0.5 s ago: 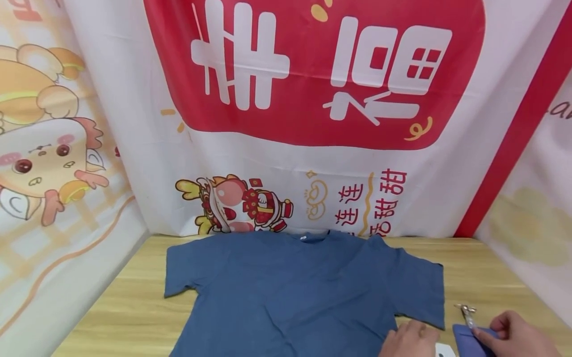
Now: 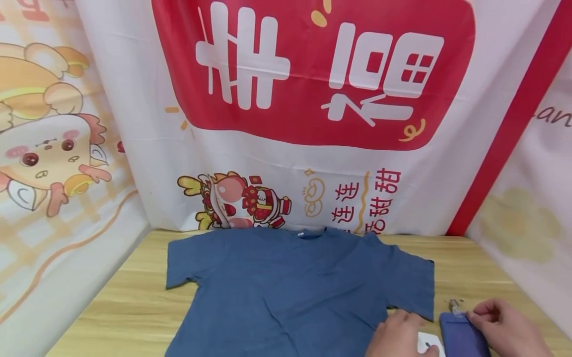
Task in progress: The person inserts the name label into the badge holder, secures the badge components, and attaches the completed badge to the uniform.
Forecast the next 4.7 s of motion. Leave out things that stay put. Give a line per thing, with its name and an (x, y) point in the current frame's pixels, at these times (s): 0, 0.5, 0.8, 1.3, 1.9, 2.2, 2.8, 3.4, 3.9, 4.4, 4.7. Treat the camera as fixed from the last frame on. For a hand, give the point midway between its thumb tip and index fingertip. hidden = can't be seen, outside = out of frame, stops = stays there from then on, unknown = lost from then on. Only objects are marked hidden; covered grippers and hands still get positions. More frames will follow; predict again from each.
blue badge holder: hidden (457, 328) (428, 317) (407, 315) (370, 327) (339, 326) (305, 303) (302, 305) (301, 311) (298, 330) (295, 335)
metal badge clip with clear strap: hidden (451, 286) (427, 274) (412, 274) (371, 289) (342, 290) (304, 270) (301, 271) (303, 275) (296, 290) (290, 293)

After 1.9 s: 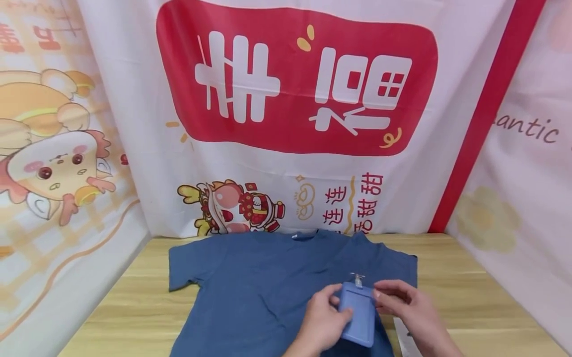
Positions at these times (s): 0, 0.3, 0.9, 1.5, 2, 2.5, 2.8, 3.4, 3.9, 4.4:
blue badge holder: (357, 313) (330, 314) (299, 293) (296, 295) (296, 301) (293, 319) (291, 324) (291, 328) (298, 336) (299, 337)
metal badge clip with clear strap: (357, 280) (332, 281) (297, 264) (295, 265) (297, 269) (291, 284) (286, 287) (287, 287) (295, 290) (294, 299)
left hand: (344, 296) (317, 295) (284, 278) (282, 280) (281, 286) (279, 295) (281, 294) (283, 292) (290, 296) (287, 298)
right hand: (369, 285) (343, 287) (307, 272) (301, 281) (303, 286) (299, 299) (296, 302) (295, 302) (296, 297) (292, 302)

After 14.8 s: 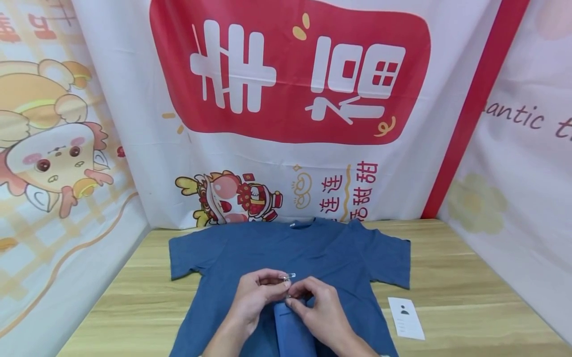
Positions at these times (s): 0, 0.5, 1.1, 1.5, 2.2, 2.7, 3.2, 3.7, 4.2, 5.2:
blue badge holder: (293, 331) (293, 331) (294, 332) (295, 332) (295, 332) (298, 333) (296, 329) (293, 319) (291, 314) (294, 315)
metal badge clip with clear strap: (288, 282) (287, 282) (287, 283) (287, 284) (285, 283) (288, 287) (285, 283) (278, 277) (272, 275) (273, 280)
left hand: (286, 277) (285, 277) (284, 277) (285, 278) (282, 276) (283, 279) (281, 272) (272, 266) (266, 265) (272, 274)
right hand: (282, 296) (284, 297) (285, 297) (286, 298) (282, 297) (286, 302) (285, 298) (285, 290) (288, 288) (291, 287)

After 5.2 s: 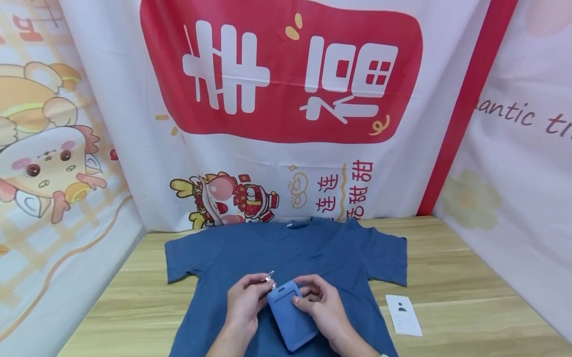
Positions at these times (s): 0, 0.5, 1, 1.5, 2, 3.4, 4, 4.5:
blue badge holder: (292, 315) (302, 301) (307, 296) (307, 295) (306, 292) (304, 289) (301, 285) (304, 277)
metal badge clip with clear strap: (270, 281) (279, 293) (289, 312) (289, 314) stops
left hand: (269, 275) (279, 291) (285, 299) (282, 296) (285, 282) (293, 286) (292, 278) (296, 281)
right hand: (288, 287) (301, 275) (306, 270) (306, 269) (308, 268) (310, 269) (310, 269) (311, 262)

